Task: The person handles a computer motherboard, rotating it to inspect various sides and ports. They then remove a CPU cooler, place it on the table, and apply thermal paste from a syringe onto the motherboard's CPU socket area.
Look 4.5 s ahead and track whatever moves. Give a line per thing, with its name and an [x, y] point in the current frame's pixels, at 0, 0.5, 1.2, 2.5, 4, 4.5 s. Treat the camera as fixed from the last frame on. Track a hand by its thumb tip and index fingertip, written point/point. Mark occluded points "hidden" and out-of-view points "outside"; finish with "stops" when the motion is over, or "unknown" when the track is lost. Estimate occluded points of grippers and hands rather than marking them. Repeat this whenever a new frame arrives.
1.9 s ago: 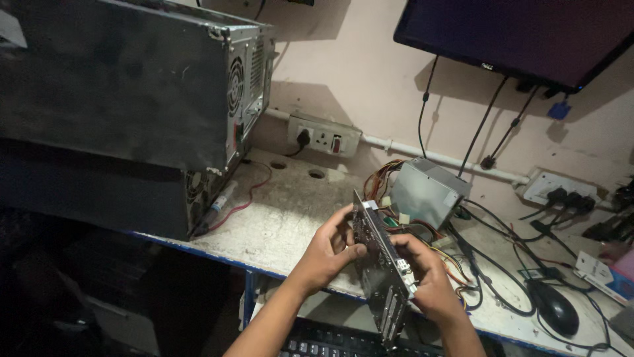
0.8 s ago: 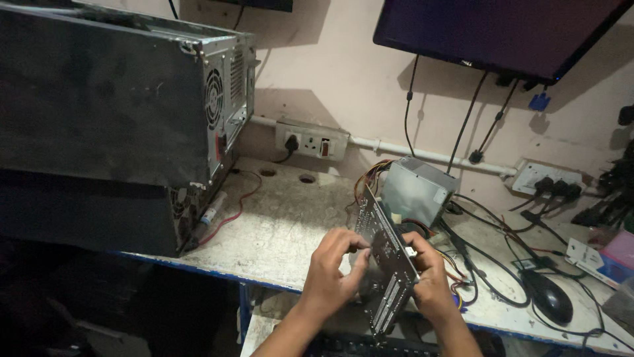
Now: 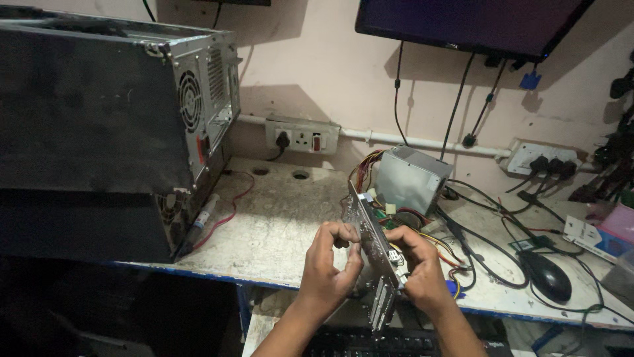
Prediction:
left hand: [357, 249]/[348, 239] [358, 247]/[344, 242] [360, 269]/[358, 258] [371, 287]/[373, 265] [375, 283]/[368, 272] [375, 276]/[367, 262]
right hand: [381, 270]/[381, 243] [397, 275]/[380, 242] [407, 275]/[384, 242] [387, 263]/[389, 240] [383, 272]/[388, 240] [398, 255]/[390, 229]

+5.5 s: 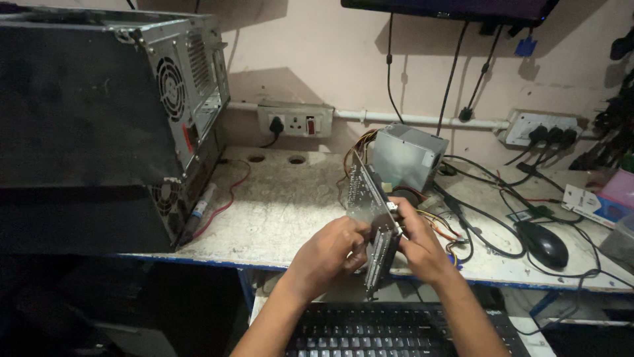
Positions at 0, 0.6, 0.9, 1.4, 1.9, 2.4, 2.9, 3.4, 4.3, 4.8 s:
computer motherboard: [373, 222] [374, 226] [371, 214] [358, 230] [315, 227] [327, 242] [370, 254] [368, 253] [359, 254] [360, 252]
small black finned heatsink: hidden hidden hidden hidden [311, 220] [318, 241] [368, 249] [364, 247] stops
left hand: [361, 247]/[358, 240] [364, 245]/[355, 230] [386, 272]/[359, 206] [364, 245]/[323, 181] [252, 198]/[280, 175] [271, 199]/[289, 208] [323, 239]/[310, 251] [341, 250]/[349, 238] [353, 263]/[354, 255] [355, 259]/[355, 250]
right hand: [398, 241]/[382, 205] [400, 234]/[379, 201] [398, 237]/[381, 198] [375, 233]/[367, 204] [344, 283]/[365, 193] [360, 290]/[354, 208] [422, 262]/[391, 226] [361, 261]/[384, 238] [364, 262]/[372, 243] [364, 261]/[376, 249]

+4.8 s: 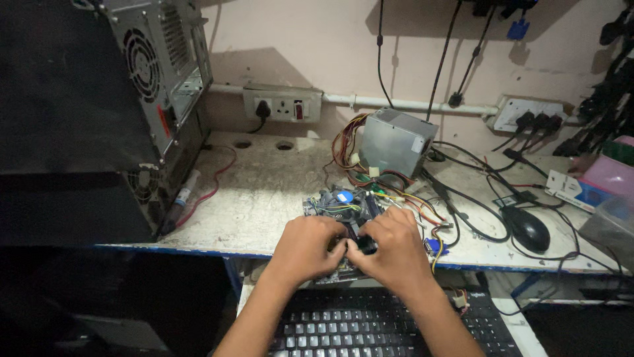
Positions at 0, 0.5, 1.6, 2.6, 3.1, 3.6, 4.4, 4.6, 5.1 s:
left hand: [343, 246]/[343, 237] [341, 247]/[345, 240] [335, 236]/[338, 231] [333, 230]/[337, 223] [334, 231]/[338, 221] [338, 238]/[338, 230] [344, 245]/[344, 233] [345, 246]/[343, 236] [347, 245]/[344, 239]
right hand: [352, 247]/[364, 235] [367, 257]/[367, 227] [365, 247]/[367, 227] [347, 248]/[348, 240] [353, 251]/[348, 235] [374, 224]/[365, 212] [364, 241]/[368, 234] [364, 315]/[365, 309] outside

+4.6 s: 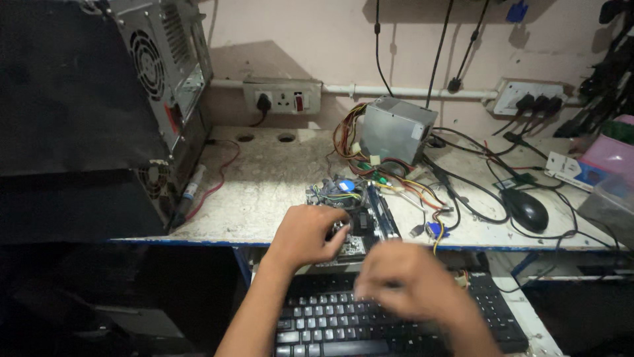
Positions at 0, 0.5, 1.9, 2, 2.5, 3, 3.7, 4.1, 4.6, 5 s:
small black finned heatsink: [359, 220] [363, 222] [362, 219] [364, 221] [360, 221] [357, 205] [355, 206] [355, 207] [355, 209] [350, 208]
left hand: [347, 231]/[344, 222] [348, 231]/[345, 225] [360, 240]/[357, 212] [361, 239]/[357, 211] [359, 239]/[352, 207] [350, 221]/[345, 187] [348, 222]/[346, 192] [345, 216]/[349, 198] [342, 212]/[349, 199] [338, 206]/[344, 193]
right hand: [366, 297]/[367, 291] outside [377, 201]/[372, 187] [369, 192]/[365, 175] [371, 204]/[369, 194] [382, 202]/[377, 190] [377, 207]/[370, 194] [377, 208]/[368, 198] [369, 211]/[367, 201] [365, 215]/[364, 197]

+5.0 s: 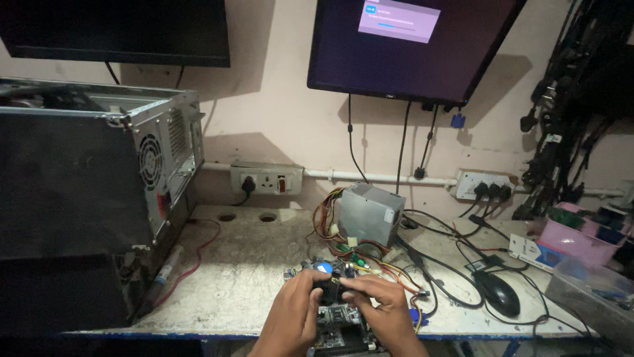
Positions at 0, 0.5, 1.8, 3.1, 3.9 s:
left hand: [318, 290]/[323, 276] [317, 288]/[322, 276] [336, 308]/[323, 280] [320, 306]/[325, 282] [322, 311]/[329, 287]
right hand: [346, 297]/[344, 279] [347, 297]/[343, 279] [354, 286]/[353, 276] [344, 295]/[345, 285] [343, 294]/[346, 286]

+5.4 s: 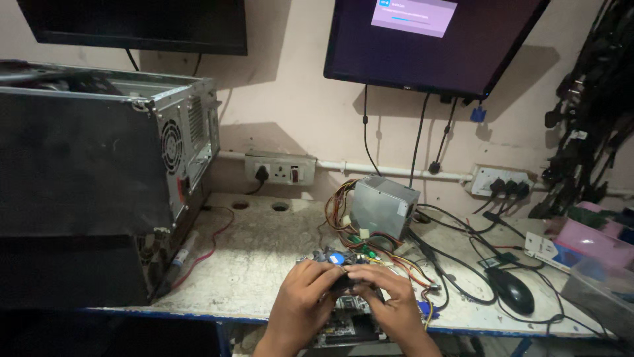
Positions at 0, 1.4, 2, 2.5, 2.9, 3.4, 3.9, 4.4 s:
small black finned heatsink: [343, 281] [344, 282] [345, 280] [282, 252] [269, 265] stops
white thermal paste syringe: [183, 250] [183, 250] [183, 250] [183, 250] [183, 250] [183, 250] [231, 232] [283, 211]
left hand: [330, 294]/[342, 270] [334, 295]/[343, 269] [347, 300]/[338, 251] [286, 267]/[274, 239] [275, 277]/[258, 258] [252, 259]/[229, 247] [207, 270]/[200, 268] [264, 241]/[265, 221]
right hand: [355, 289]/[353, 276] [355, 292]/[358, 273] [366, 284]/[364, 274] [361, 281]/[364, 268] [365, 279]/[369, 270] [363, 280]/[366, 272] [367, 278]/[368, 270] [365, 281]/[370, 264]

